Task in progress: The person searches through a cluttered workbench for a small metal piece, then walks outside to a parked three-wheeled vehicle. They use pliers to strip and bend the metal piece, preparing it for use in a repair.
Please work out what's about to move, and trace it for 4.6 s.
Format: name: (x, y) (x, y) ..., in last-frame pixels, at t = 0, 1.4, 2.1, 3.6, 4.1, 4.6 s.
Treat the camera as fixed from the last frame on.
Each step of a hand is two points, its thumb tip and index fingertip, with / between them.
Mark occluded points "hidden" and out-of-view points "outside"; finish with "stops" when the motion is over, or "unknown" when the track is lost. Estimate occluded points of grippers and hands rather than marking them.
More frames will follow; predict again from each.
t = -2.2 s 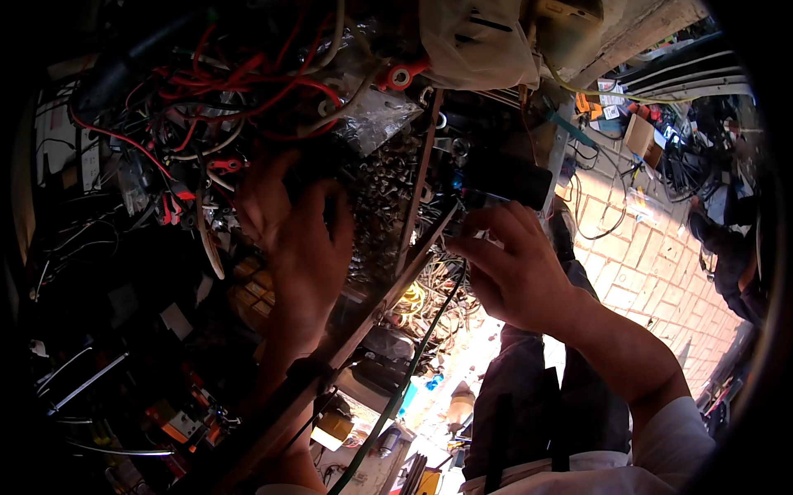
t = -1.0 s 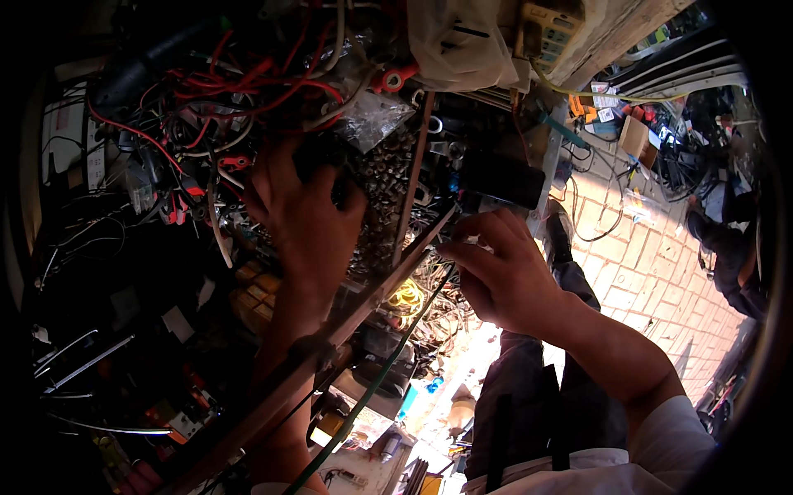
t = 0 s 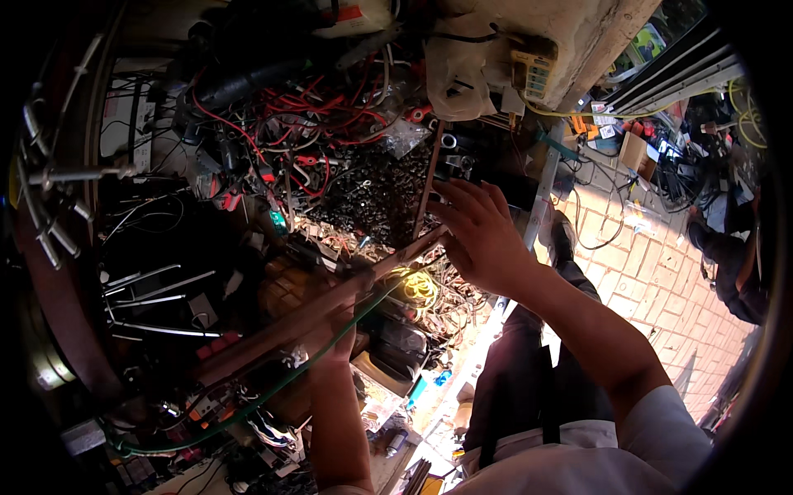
small screwdriver with cream handle: hidden hidden outside outside (496, 474) (475, 459)
left hand: (320, 293)/(316, 275) (304, 471)/(316, 468) outside outside outside outside

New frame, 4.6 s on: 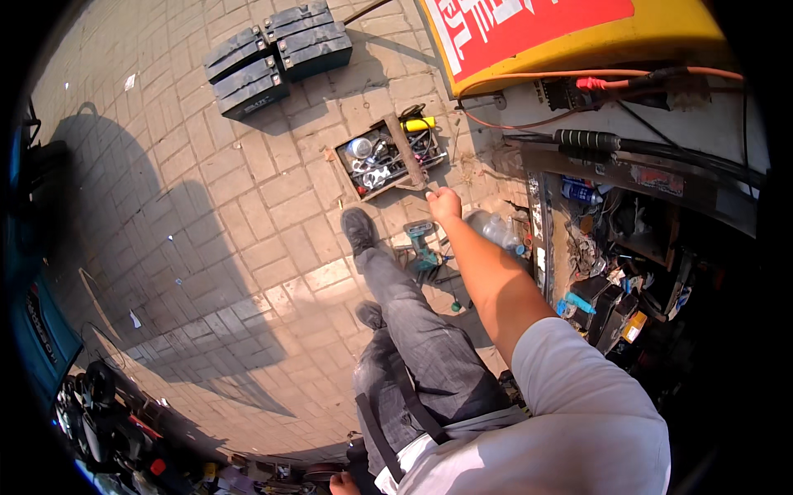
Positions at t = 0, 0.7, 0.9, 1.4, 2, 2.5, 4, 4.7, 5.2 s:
small screwdriver with cream handle: (428, 191) (443, 193) (440, 191) (433, 198) (423, 207) (419, 211) hidden (278, 223) (408, 217)
left hand: (345, 468)/(344, 470) (219, 417)/(224, 424) (195, 395)/(199, 400) (162, 372)/(165, 382) (169, 357)/(172, 367) (175, 343)/(178, 350) unknown
right hand: (427, 191)/(434, 195) (442, 191)/(450, 198) (441, 185)/(446, 191) (435, 210)/(441, 210) (426, 200)/(424, 206) (416, 211)/(413, 220) unknown

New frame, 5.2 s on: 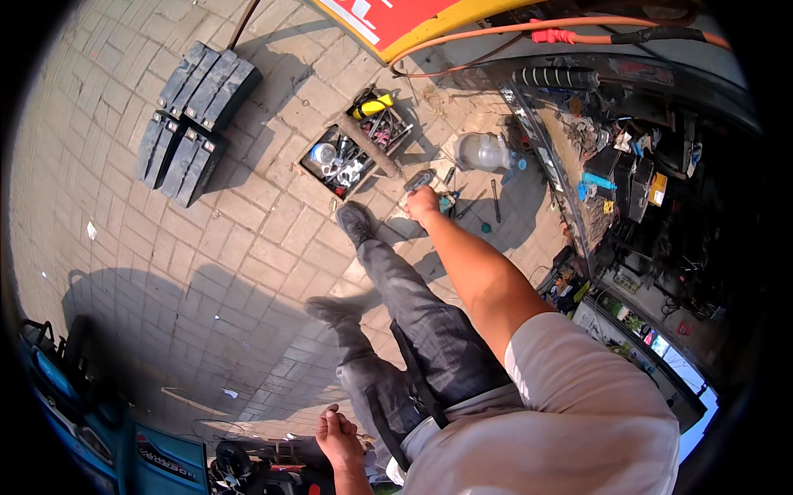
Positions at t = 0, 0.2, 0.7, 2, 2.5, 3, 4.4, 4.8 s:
small screwdriver with cream handle: (410, 192) (411, 190) (417, 191) hidden hidden hidden outside outside
left hand: (326, 412)/(332, 409) (337, 412)/(343, 409) (362, 408)/(368, 403) (438, 384)/(438, 386) (527, 349)/(523, 348) (567, 335)/(563, 334) outside outside
right hand: (408, 197)/(408, 200) (408, 191)/(408, 190) (414, 191)/(418, 194) (575, 291)/(569, 292) (650, 270)/(648, 270) (665, 263)/(662, 264) (496, 494)/(494, 493) outside

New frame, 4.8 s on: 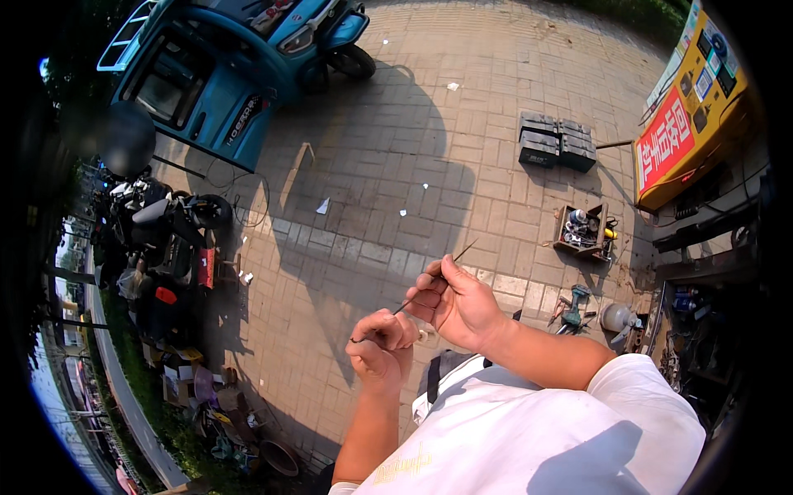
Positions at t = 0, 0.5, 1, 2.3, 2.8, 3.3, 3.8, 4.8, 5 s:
small screwdriver with cream handle: (420, 334) (361, 100) outside hidden hidden hidden hidden outside outside
thin metal rod with hooked end: (415, 295) (360, 90) outside outside outside outside outside outside outside
left hand: (344, 354)/(392, 320) (289, 124)/(338, 100) outside outside outside outside outside outside outside
right hand: (451, 258)/(432, 273) (396, 80)/(376, 83) outside outside outside outside outside outside outside

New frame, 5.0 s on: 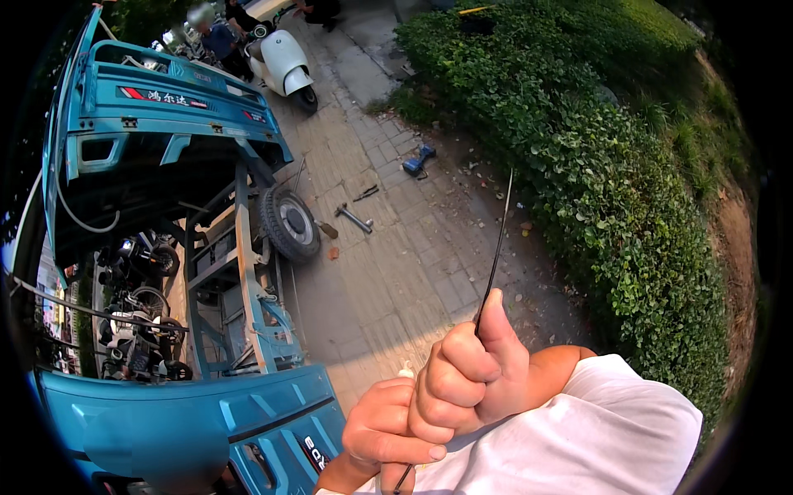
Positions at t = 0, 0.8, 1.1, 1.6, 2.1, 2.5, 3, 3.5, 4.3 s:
small screwdriver with cream handle: (406, 372) (284, 82) (269, 61) hidden hidden hidden (271, 11) (265, 4) (252, 14)
thin metal rod with hooked end: (477, 327) (313, 58) (295, 42) (289, 19) (273, 27) (268, 24) (283, 3) (274, 1) (260, 6)
left hand: (419, 477)/(438, 443) (276, 96)/(280, 88) (268, 66)/(269, 60) (274, 32)/(274, 30) (250, 45)/(259, 45) (255, 33)/(260, 35) (269, 9)/(271, 12) (250, 7)/(259, 8) (236, 18)/(246, 15)
right hand: (490, 290)/(492, 373) (326, 55)/(313, 67) (303, 41)/(295, 53) (290, 15)/(290, 23) (281, 20)/(274, 25) (276, 19)/(270, 22) outside/(283, 4) outside/(277, 7) (263, 1)/(262, 9)

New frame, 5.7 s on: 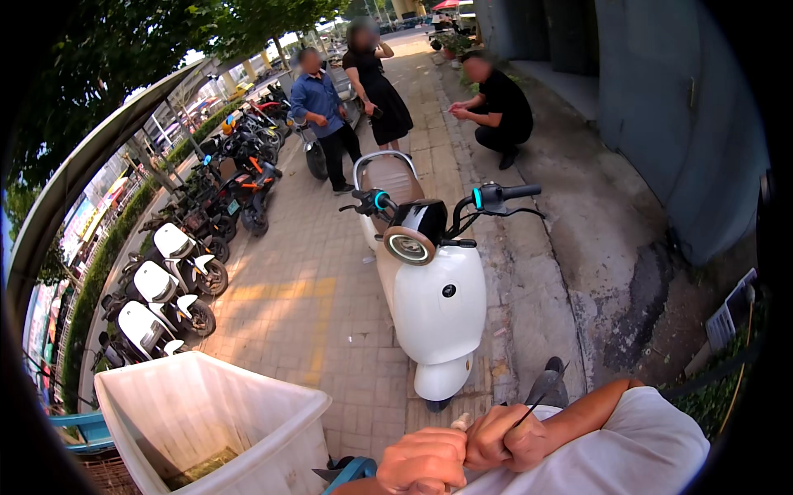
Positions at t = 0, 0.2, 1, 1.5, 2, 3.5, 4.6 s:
thin metal rod with hooked end: (520, 421) (516, 423) (435, 344) (449, 353) (466, 367) (467, 315) (450, 310)
left hand: (455, 480)/(453, 485) (464, 474)/(458, 479) (441, 323)/(449, 337) (457, 352)/(459, 352) (485, 367)/(479, 362) (471, 317)/(465, 331) (450, 295)/(448, 304)
right hand: (528, 429)/(514, 449) (524, 429)/(512, 451) (437, 366)/(439, 375) (436, 358)/(462, 317) (439, 364)/(436, 330) (461, 329)/(459, 348) (446, 309)/(427, 352)

